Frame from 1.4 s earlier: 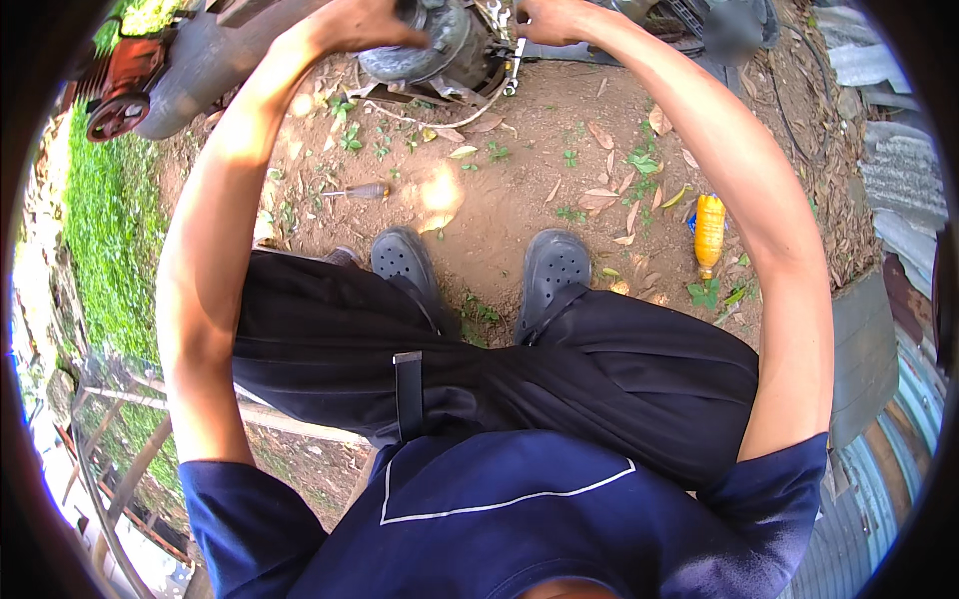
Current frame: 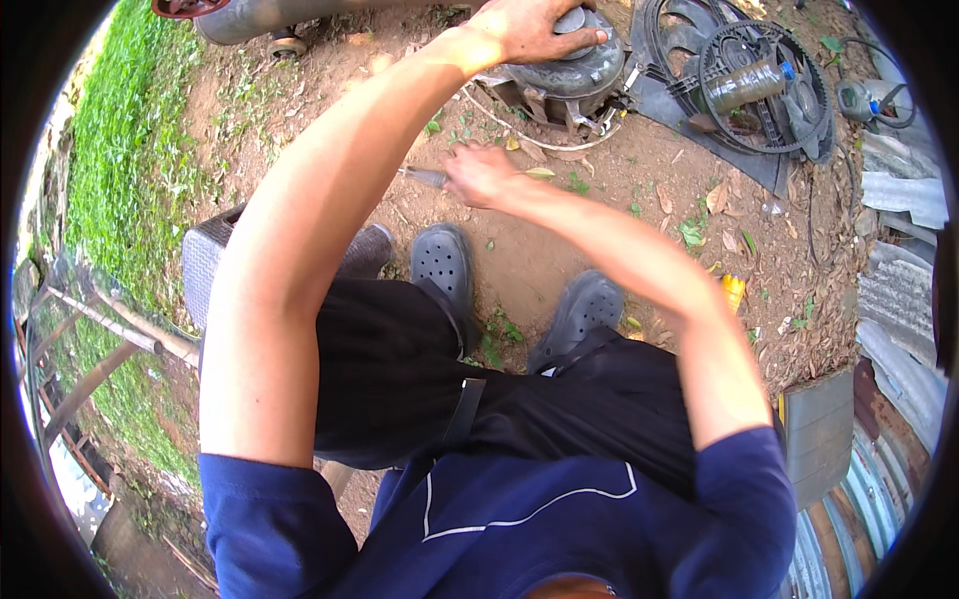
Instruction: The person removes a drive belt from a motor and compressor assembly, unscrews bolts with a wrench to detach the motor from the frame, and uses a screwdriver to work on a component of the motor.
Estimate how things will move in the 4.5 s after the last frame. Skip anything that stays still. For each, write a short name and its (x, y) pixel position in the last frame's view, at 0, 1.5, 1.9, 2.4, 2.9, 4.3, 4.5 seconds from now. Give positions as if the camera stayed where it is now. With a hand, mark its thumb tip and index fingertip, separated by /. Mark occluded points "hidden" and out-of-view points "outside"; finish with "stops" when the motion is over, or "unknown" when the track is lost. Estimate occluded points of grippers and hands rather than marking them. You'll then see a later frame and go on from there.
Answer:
rusty grey electric motor: (562, 67) (533, 82) (442, 80) (447, 73) (463, 74) (468, 86) (458, 84)
screwdriver with black and yellow handle: (426, 177) hidden (658, 136) stops
left hand: (598, 35)/outside (476, 67)/(476, 36) (348, 40)/(340, 27) (404, 40)/(390, 26) (416, 27)/(392, 26) (446, 47)/(444, 20) (433, 40)/(423, 17)
right hand: (448, 179)/(449, 162) (609, 76)/(613, 80) (477, 64)/(496, 27) (504, 64)/(521, 43) (528, 46)/(560, 52) (521, 43)/(517, 57) (511, 50)/(523, 56)

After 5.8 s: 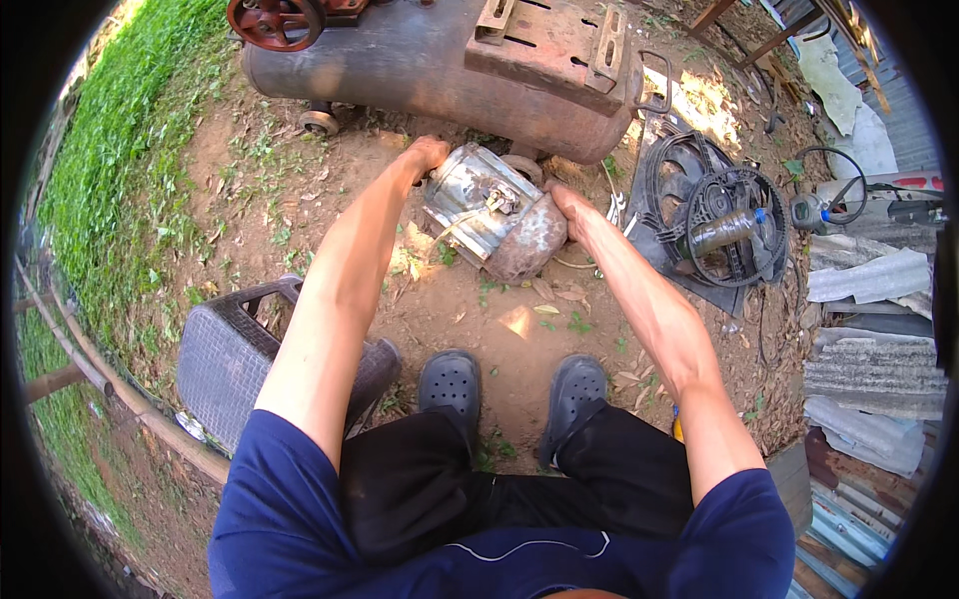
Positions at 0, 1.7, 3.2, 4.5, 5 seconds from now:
rusty grey electric motor: (493, 213) (425, 281) (464, 261) stops
left hand: (453, 164)/(446, 161) (388, 211)/(380, 216) (440, 256)/(430, 239) (429, 337)/(436, 281) (439, 338)/(431, 283)
right hand: (540, 188)/(530, 200) (453, 310)/(477, 254) (507, 318)/(513, 279) (466, 354)/(500, 305) (477, 350)/(502, 304)

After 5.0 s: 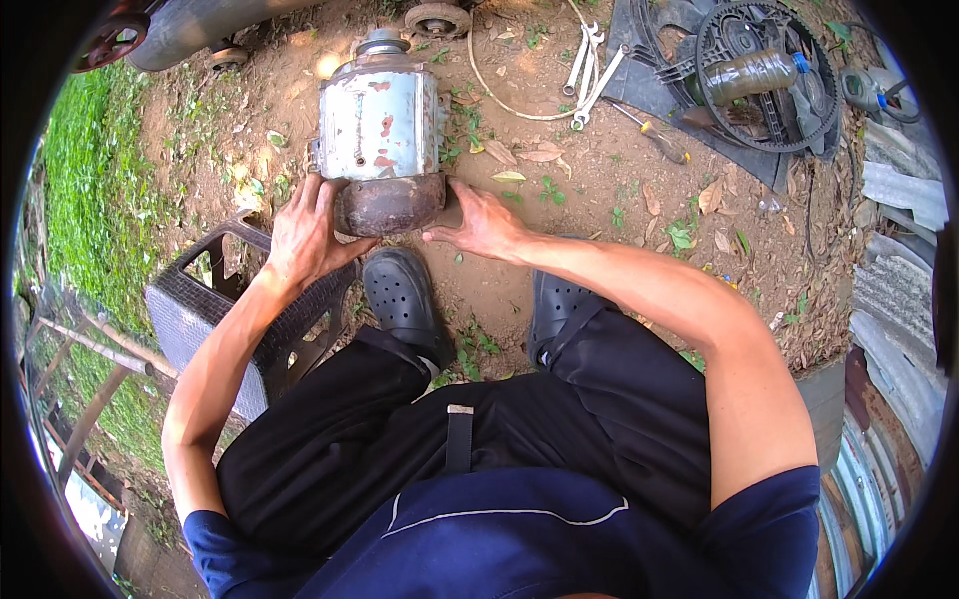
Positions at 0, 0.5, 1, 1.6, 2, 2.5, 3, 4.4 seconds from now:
rusty grey electric motor: (382, 138) (383, 139) (378, 141) (376, 142) (376, 138) (365, 148) stops
screwdriver with black and yellow handle: (649, 130) (649, 130) (649, 130) (649, 130) (594, 131) (476, 146) (403, 154) (404, 151)
left hand: (366, 237)/(341, 179) (359, 236)/(342, 177) (364, 235)/(342, 176) (358, 210)/(360, 190) (357, 203)/(350, 186) (354, 219)/(344, 171) (357, 217)/(351, 164) (327, 154)/(329, 139)
right hand: (423, 240)/(457, 177) (422, 242)/(452, 171) (432, 229)/(478, 202) (548, 151)/(569, 154) (660, 137)/(656, 116) (505, 159)/(495, 129) (439, 153)/(417, 130) (441, 148)/(430, 114)

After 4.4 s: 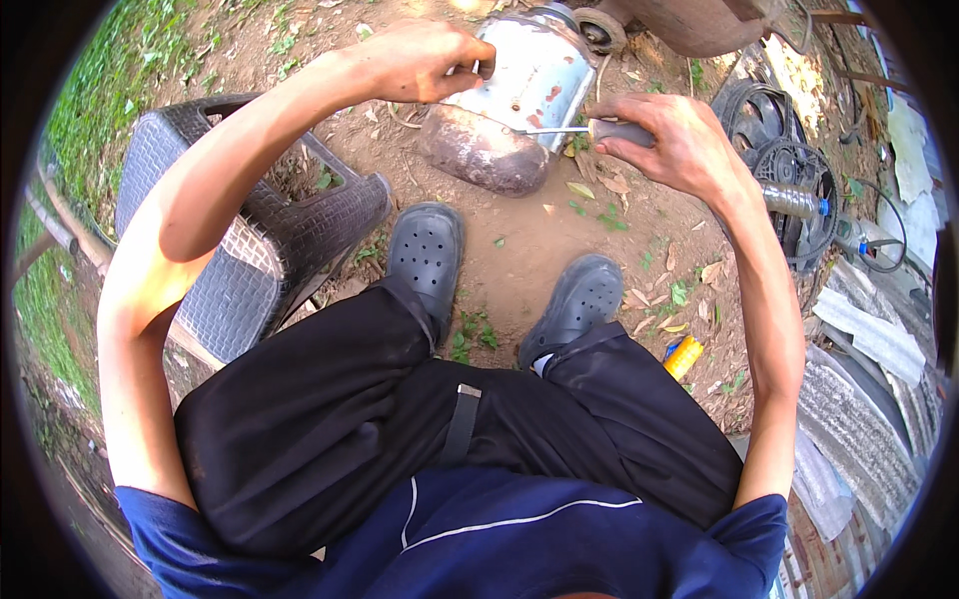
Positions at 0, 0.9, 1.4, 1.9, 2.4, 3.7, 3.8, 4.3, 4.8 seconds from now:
rusty grey electric motor: (512, 102) (510, 102) (494, 104) (512, 101) (516, 99) (508, 98) (500, 98) (509, 89) (502, 83)
screwdriver with black and yellow handle: (592, 130) (584, 118) (577, 42) (635, 128) (606, 109) (582, 99) (570, 97) (477, 144) (472, 158)
left hand: (473, 79)/(477, 66) (437, 74)/(442, 64) (450, 63)/(444, 57) (468, 44)/(461, 26) (522, 40)/(461, 27) (492, 21)/(452, 30) (470, 24)/(437, 44) (450, 54)/(432, 70) (436, 55)/(420, 67)
right hand: (609, 146)/(607, 112) (605, 127)/(597, 101) (551, 105)/(541, 90) (636, 149)/(647, 129) (582, 121)/(604, 113) (563, 112)/(583, 109) (547, 110)/(569, 103) (472, 162)/(488, 129) (472, 184)/(490, 133)

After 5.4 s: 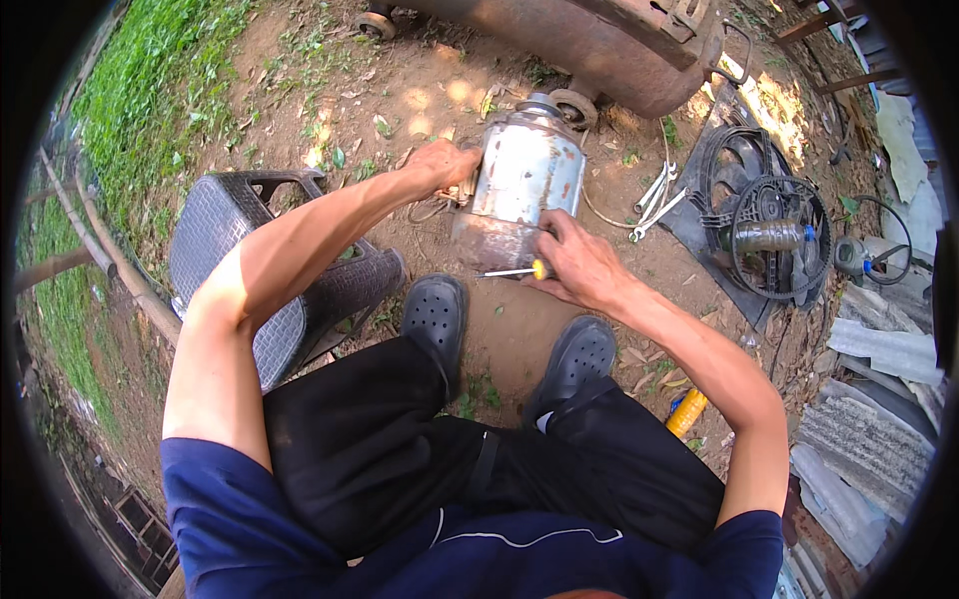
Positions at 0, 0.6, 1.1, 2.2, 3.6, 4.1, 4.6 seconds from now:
rusty grey electric motor: (520, 187) (595, 215) (594, 208) (592, 211) (590, 208) (585, 205) (566, 202)
screwdriver with black and yellow handle: (535, 270) (628, 295) (632, 299) (687, 249) (642, 197) (613, 205) (549, 221)
left hand: (481, 155)/(452, 181) (620, 208)/(573, 199) (572, 150)/(535, 165) (581, 147)/(546, 148) (591, 175)/(576, 126) (549, 189)/(549, 145) (504, 201)/(515, 156)
right hand: (536, 285)/(547, 247) (615, 302)/(636, 280) (615, 304)/(638, 291) (665, 261)/(686, 254) (614, 207)/(622, 190) (586, 225)/(603, 194) (529, 248)/(550, 199)

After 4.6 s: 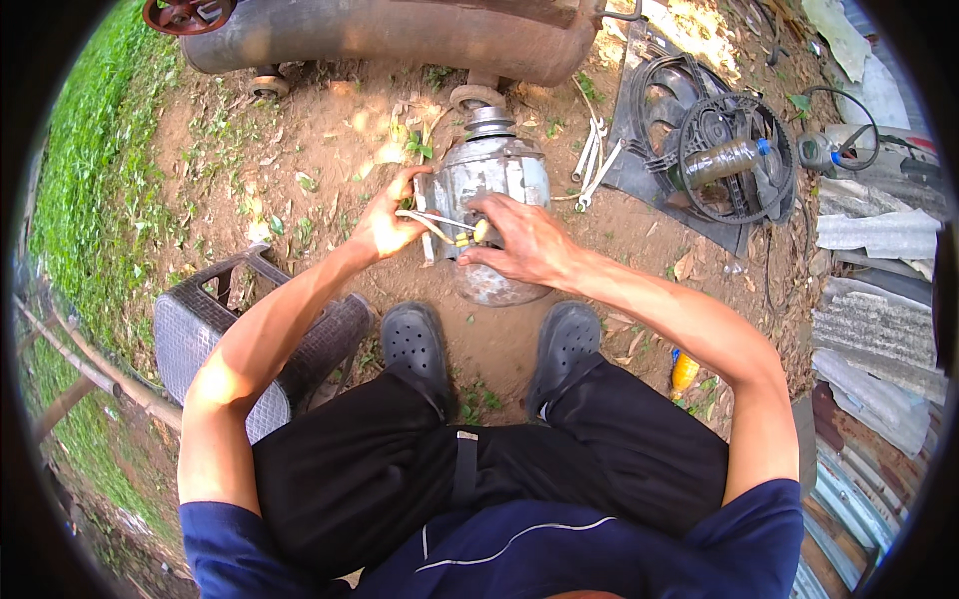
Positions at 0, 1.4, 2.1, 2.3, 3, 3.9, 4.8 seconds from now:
rusty grey electric motor: (491, 202) (413, 221) (414, 224) (416, 218) (415, 216) (409, 186) (409, 186)
screwdriver with black and yellow handle: (478, 229) (518, 192) (510, 176) (510, 171) (513, 170) (541, 260) hidden
left hand: (435, 219)/(431, 172) (420, 116)/(412, 135) (431, 114)/(425, 130) (425, 82)/(408, 113) (414, 109)/(400, 125) (476, 226)/(478, 250) unknown
right hand: (466, 263)/(473, 206) (503, 205)/(507, 206) (495, 187)/(500, 190) (493, 185)/(500, 185) (496, 183)/(504, 185) (513, 278)/(523, 283) unknown

